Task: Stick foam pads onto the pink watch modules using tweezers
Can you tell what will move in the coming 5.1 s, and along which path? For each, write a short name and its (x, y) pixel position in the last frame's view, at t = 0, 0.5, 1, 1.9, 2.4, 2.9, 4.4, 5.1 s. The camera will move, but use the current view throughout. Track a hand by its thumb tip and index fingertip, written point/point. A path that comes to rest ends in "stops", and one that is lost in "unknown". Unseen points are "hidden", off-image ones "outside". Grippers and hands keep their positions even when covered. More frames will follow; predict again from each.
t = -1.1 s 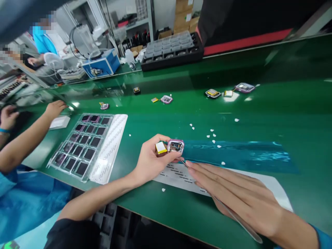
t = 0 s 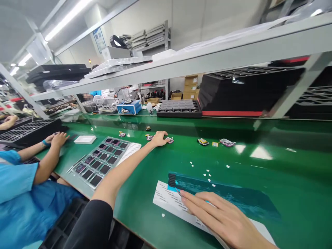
metal tweezers: (209, 230) (209, 220) (209, 211) (212, 217) (216, 210) (211, 203) (208, 215) (203, 218)
pink watch module with battery: (169, 140) (171, 147) (188, 185) (183, 186) (186, 189) (186, 195) (186, 192) (185, 195)
left hand: (169, 140)/(167, 136) (174, 141)/(172, 140) (195, 186)/(195, 186) (190, 191)/(189, 191) (195, 199)/(193, 192) (198, 203)/(195, 199) (190, 194)/(184, 191) (191, 200)/(185, 195)
right hand: (199, 210)/(182, 202) (206, 198)/(190, 191) (200, 190)/(197, 192) (203, 196)/(192, 194) (201, 192)/(196, 192) (214, 192)/(201, 173) (206, 198)/(195, 193) (206, 205)/(187, 191)

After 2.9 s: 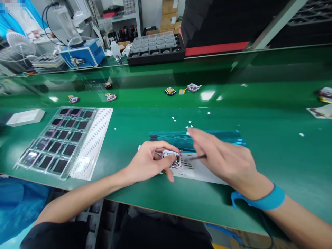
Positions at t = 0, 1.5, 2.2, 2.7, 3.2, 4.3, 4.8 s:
metal tweezers: (198, 158) (193, 167) (187, 172) (186, 178) (211, 170) (226, 149) (222, 148)
pink watch module with battery: (171, 159) (170, 155) (169, 157) (163, 161) (174, 165) (177, 164) (180, 166)
left hand: (183, 161)/(179, 155) (174, 153)/(167, 151) (174, 157)/(168, 154) (172, 161)/(166, 164) (182, 167)/(174, 156) (178, 162)/(181, 164) (180, 162)/(182, 168)
right hand: (198, 143)/(189, 129) (191, 151)/(179, 149) (190, 158)/(170, 150) (183, 157)/(171, 153) (182, 157)/(177, 162) (212, 144)/(201, 158) (208, 145)/(209, 166)

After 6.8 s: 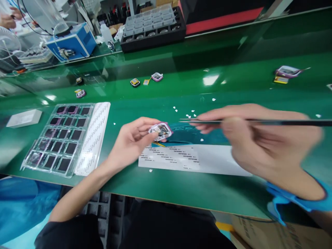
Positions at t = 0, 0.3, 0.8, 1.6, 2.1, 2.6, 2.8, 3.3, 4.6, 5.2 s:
metal tweezers: (254, 122) (190, 128) (194, 135) (220, 136) (208, 172) (203, 144) (204, 131) (172, 145) (186, 170) (184, 173)
pink watch module with battery: (161, 131) (158, 144) (163, 154) (153, 107) (162, 122) (157, 124) (158, 125) (157, 124) (168, 137) (168, 138)
left hand: (163, 133)/(164, 127) (156, 142)/(161, 143) (158, 149)/(167, 150) (146, 116)/(154, 113) (166, 124)/(163, 125) (163, 125)/(153, 130) (163, 124)/(154, 130) (161, 124)/(155, 128) (172, 139)/(167, 141) (173, 140)/(168, 143)
right hand: (216, 118)/(193, 123) (176, 132)/(168, 139) (182, 139)/(172, 141) (198, 130)/(194, 118) (198, 152)/(179, 152) (187, 144)/(171, 138) (190, 133)/(177, 137) (175, 138)/(167, 143) (184, 148)/(172, 152) (184, 150)/(176, 151)

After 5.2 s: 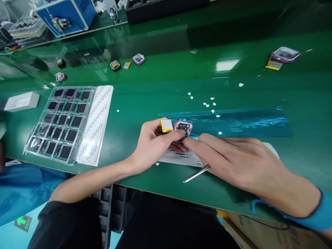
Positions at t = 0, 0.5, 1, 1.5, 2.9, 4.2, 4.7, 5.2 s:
metal tweezers: (200, 172) (205, 174) (208, 175) (213, 174) (263, 154) (266, 174) (273, 156) (229, 165)
pink watch module with battery: (183, 129) (179, 124) (180, 127) (179, 128) (155, 65) (113, 74) stops
pink watch module with battery: (139, 59) (139, 59) (139, 59) (139, 59) hidden (185, 132) (182, 134) (191, 151)
left hand: (189, 132)/(181, 135) (189, 125)/(179, 127) (190, 129)/(178, 134) (191, 131)/(176, 136) (154, 61)/(150, 63) (188, 133)/(179, 128) (193, 131)/(178, 130) (200, 146)/(195, 145)
right hand: (203, 145)/(190, 145) (206, 141)/(176, 138) (202, 146)/(179, 140) (195, 149)/(178, 143) (222, 133)/(224, 122) (210, 147)/(199, 137) (235, 133)/(208, 138) (204, 139)/(198, 140)

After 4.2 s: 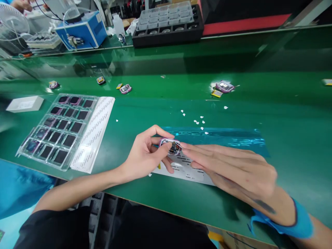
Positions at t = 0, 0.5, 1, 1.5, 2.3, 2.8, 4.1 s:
metal tweezers: (236, 187) (242, 172) (212, 179) (207, 165) (198, 179) (201, 178) (252, 165)
pink watch module with battery: (171, 147) (170, 148) (177, 163) (179, 161) (177, 155) (177, 157) (192, 169)
left hand: (178, 147)/(171, 141) (182, 145)/(170, 142) (187, 159)/(184, 158) (190, 163)/(185, 157) (182, 157)/(183, 141) (180, 158)/(182, 139) (186, 169)/(194, 164)
right hand: (196, 160)/(184, 151) (216, 150)/(193, 153) (192, 153)/(186, 153) (208, 145)/(194, 129) (195, 158)/(181, 148) (189, 158)/(173, 147) (231, 154)/(216, 165)

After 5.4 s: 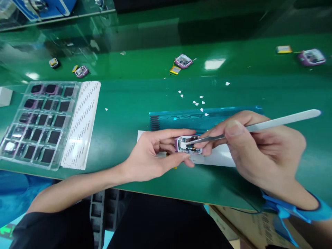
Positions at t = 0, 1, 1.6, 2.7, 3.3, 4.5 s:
metal tweezers: (249, 129) (298, 121) (186, 109) (231, 156) (193, 169) (212, 178)
pink watch module with battery: (189, 145) (185, 151) (154, 134) (153, 106) (144, 113) (148, 114)
left hand: (192, 156)/(199, 134) (172, 141)/(178, 139) (148, 128)/(155, 131) (152, 105)/(156, 106) (159, 121)/(142, 127) (165, 120)/(150, 123)
right hand: (225, 123)/(209, 140) (238, 115)/(216, 121) (173, 110)/(163, 117) (211, 138)/(187, 129) (188, 161)/(170, 148) (195, 155)/(173, 144)

